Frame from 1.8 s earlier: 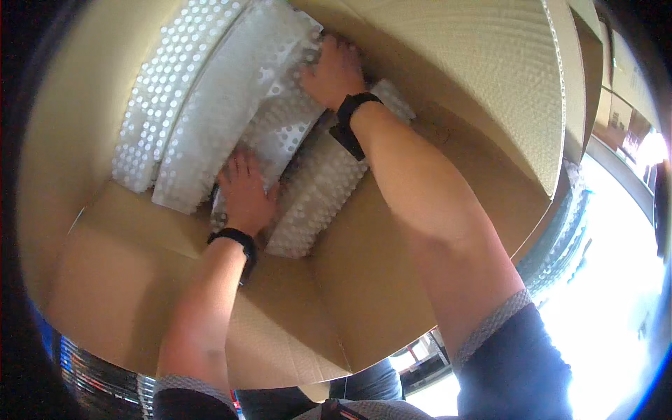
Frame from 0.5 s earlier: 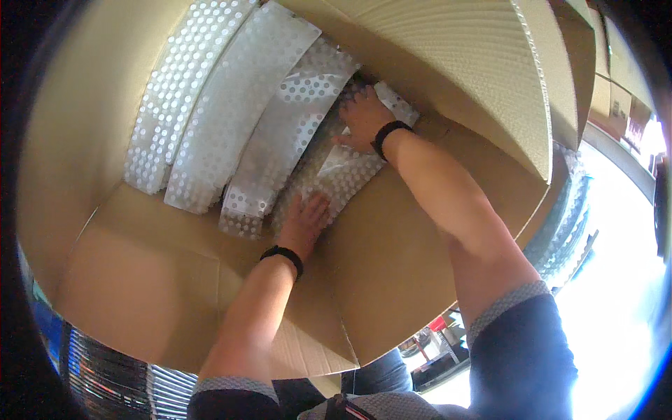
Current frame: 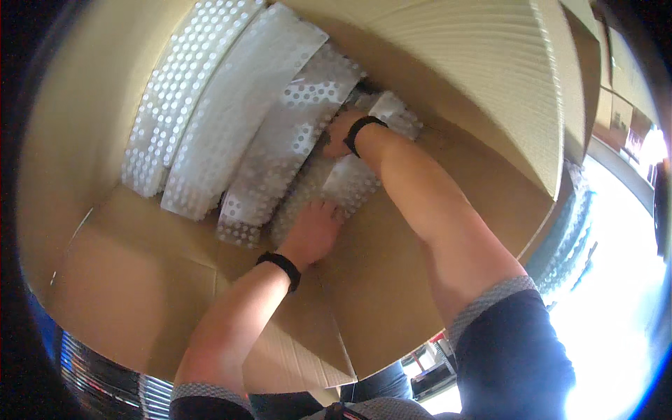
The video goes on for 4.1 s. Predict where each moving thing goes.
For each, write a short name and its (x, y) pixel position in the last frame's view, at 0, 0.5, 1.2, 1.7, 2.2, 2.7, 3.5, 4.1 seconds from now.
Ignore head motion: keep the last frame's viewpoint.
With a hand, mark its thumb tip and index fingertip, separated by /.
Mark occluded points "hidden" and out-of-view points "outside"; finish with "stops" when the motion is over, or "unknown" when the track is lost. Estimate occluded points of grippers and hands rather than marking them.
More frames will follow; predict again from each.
stack of clear dotted sheets: (338, 176) (343, 176) (341, 181) (365, 168) stops
thin bundle of clear dotted sheets: (281, 142) (281, 142) (281, 142) (281, 142) (295, 130) (295, 136) (280, 167) (274, 166)
left hand: (334, 233)/(335, 216) (328, 210)/(334, 181) (321, 218)/(328, 184) (229, 248)/(228, 241) (236, 214)/(227, 205) (235, 219)/(227, 208) (237, 197)/(234, 175) (240, 208)/(235, 211)
right hand: (323, 152)/(335, 127) (327, 152)/(342, 129) (333, 147)/(350, 134) (342, 285)/(346, 274) (305, 120)/(330, 113) (338, 121)/(345, 116) (317, 172)/(314, 172) (305, 141)/(318, 132)

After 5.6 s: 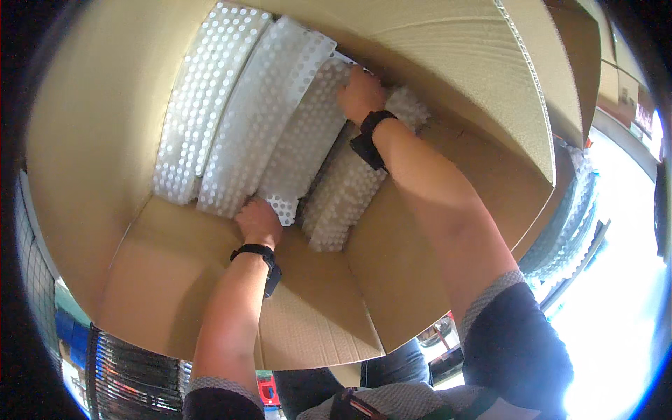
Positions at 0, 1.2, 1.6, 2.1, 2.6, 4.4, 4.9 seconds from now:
thin bundle of clear dotted sheets: (304, 136) (365, 242) (365, 242) (365, 242) hidden hidden hidden
left hand: (268, 219)/(259, 212) outside/(316, 387) outside outside/(328, 417) outside outside outside
right hand: (341, 85)/(354, 72) (435, 336)/(440, 323) (325, 387)/(323, 382) (263, 382)/(258, 376) (263, 396)/(257, 391) unknown

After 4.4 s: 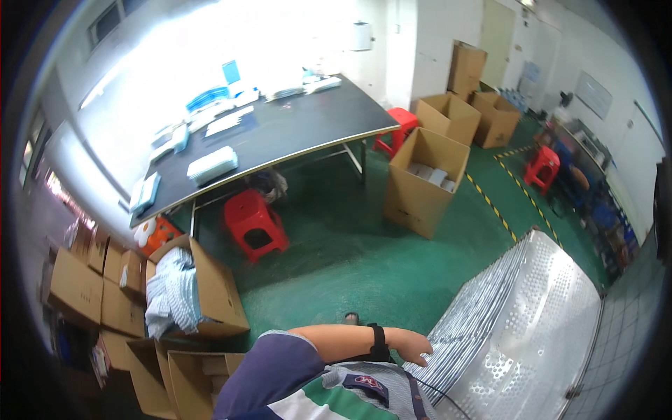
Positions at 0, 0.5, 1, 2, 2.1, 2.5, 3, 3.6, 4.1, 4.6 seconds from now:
left hand: (424, 364)/(425, 354) (397, 371)/(399, 358) (345, 388)/(353, 381) (376, 410)/(384, 396) (380, 413)/(387, 399) (374, 414)/(380, 405) (360, 417)/(365, 416) (363, 414)/(367, 410) (358, 418)/(369, 418) (384, 392)/(387, 384)

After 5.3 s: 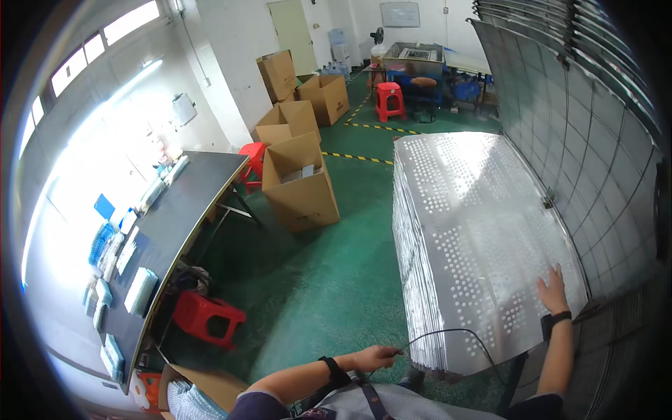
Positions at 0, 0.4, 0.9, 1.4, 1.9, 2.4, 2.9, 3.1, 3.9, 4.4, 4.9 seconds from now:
bunch of clear dotted sheets: (464, 283) (464, 283) (464, 283) (446, 311) (449, 292) (410, 310) (410, 321) (396, 316) (418, 313) (396, 306) (355, 304)
clear dotted sheet: (506, 268) (506, 268) (506, 268) hidden hidden hidden hidden hidden (476, 288) (433, 279) hidden
left hand: (394, 359)/(401, 352) (390, 384)/(402, 370) (409, 365)/(405, 366) (446, 302)/(425, 296) (453, 284)/(451, 286) (429, 293)/(429, 288) (421, 295)/(427, 294) (407, 306)/(411, 303) (417, 309)/(422, 310) (407, 299)/(412, 303) (385, 285)/(394, 283)
right hand: (538, 283)/(550, 268) (571, 414)/(573, 413) outside (506, 288)/(511, 264) (487, 289)/(494, 266) (481, 303)/(488, 280) (538, 253)/(543, 236) (547, 253)/(560, 233) (493, 305)/(518, 293) (441, 331)/(454, 307) (412, 280)/(422, 269)

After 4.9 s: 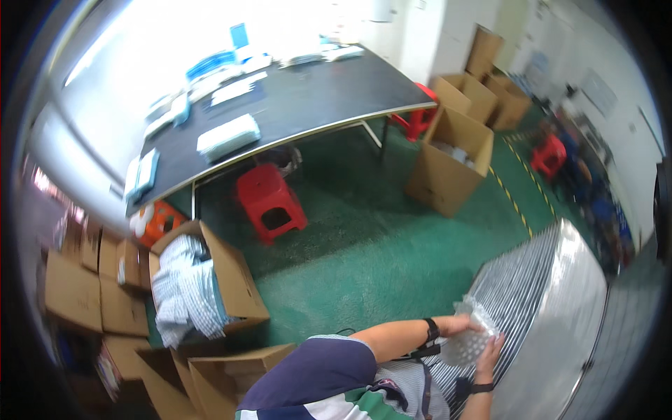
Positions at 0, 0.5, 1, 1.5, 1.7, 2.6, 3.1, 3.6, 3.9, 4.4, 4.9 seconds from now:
bunch of clear dotted sheets: (467, 336) (480, 258) (492, 230) (494, 209) (492, 214) (516, 254) (513, 252) (520, 254) (506, 250) (522, 261) (521, 253)
clear dotted sheet: hidden hidden hidden hidden hidden (552, 280) (536, 258) hidden hidden hidden hidden
clear dotted sheet: (585, 310) (585, 310) (585, 310) (585, 310) (585, 310) (585, 310) (585, 310) (585, 310) (579, 303) (571, 305) (555, 266)
left hand: (481, 328)/(482, 328) (487, 248)/(489, 247) (499, 218)/(497, 218) (504, 202)/(500, 206) (500, 207)/(495, 212) (508, 255)/(506, 257) (520, 259)/(511, 262) (510, 250)/(509, 254) (496, 238)/(493, 236) (523, 265)/(515, 268) (522, 260)/(514, 269)
right hand: (493, 337)/(501, 332) (502, 247)/(499, 239) (511, 227)/(504, 219) (512, 218)/(509, 213) (506, 224)/(505, 218) (557, 297)/(566, 301) (528, 282)/(545, 281) (537, 273)/(550, 268) (577, 311)/(585, 322) (560, 317)/(572, 320) (528, 288)/(549, 286)

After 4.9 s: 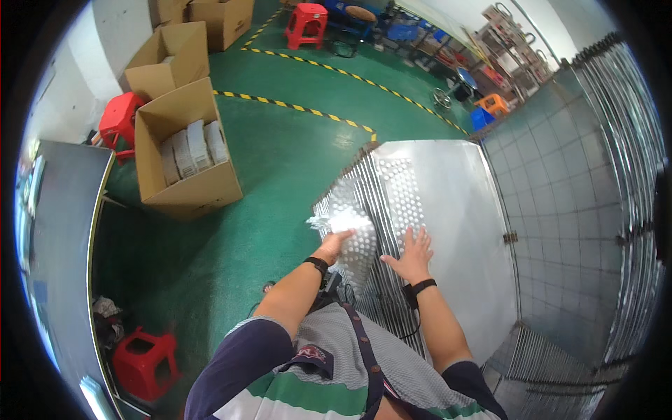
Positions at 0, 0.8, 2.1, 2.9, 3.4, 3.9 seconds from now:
bunch of clear dotted sheets: (349, 231) (350, 246) (335, 243) (350, 230) (324, 254) (340, 245)
metal drying rack shelf: (452, 241) (448, 251) (553, 228) stops
clear dotted sheet: hidden hidden (472, 200) (472, 200) (462, 191) (431, 198)
left hand: (354, 229)/(353, 232) (340, 213)/(353, 227) (318, 216)/(330, 226) (316, 210)/(334, 213) (293, 223)/(313, 228) (317, 215)/(329, 224)
right hand: (387, 256)/(410, 230) (416, 343)/(432, 330) (376, 249)/(395, 226) (359, 250)/(368, 233) (462, 200)/(474, 196) (421, 215)/(439, 208)

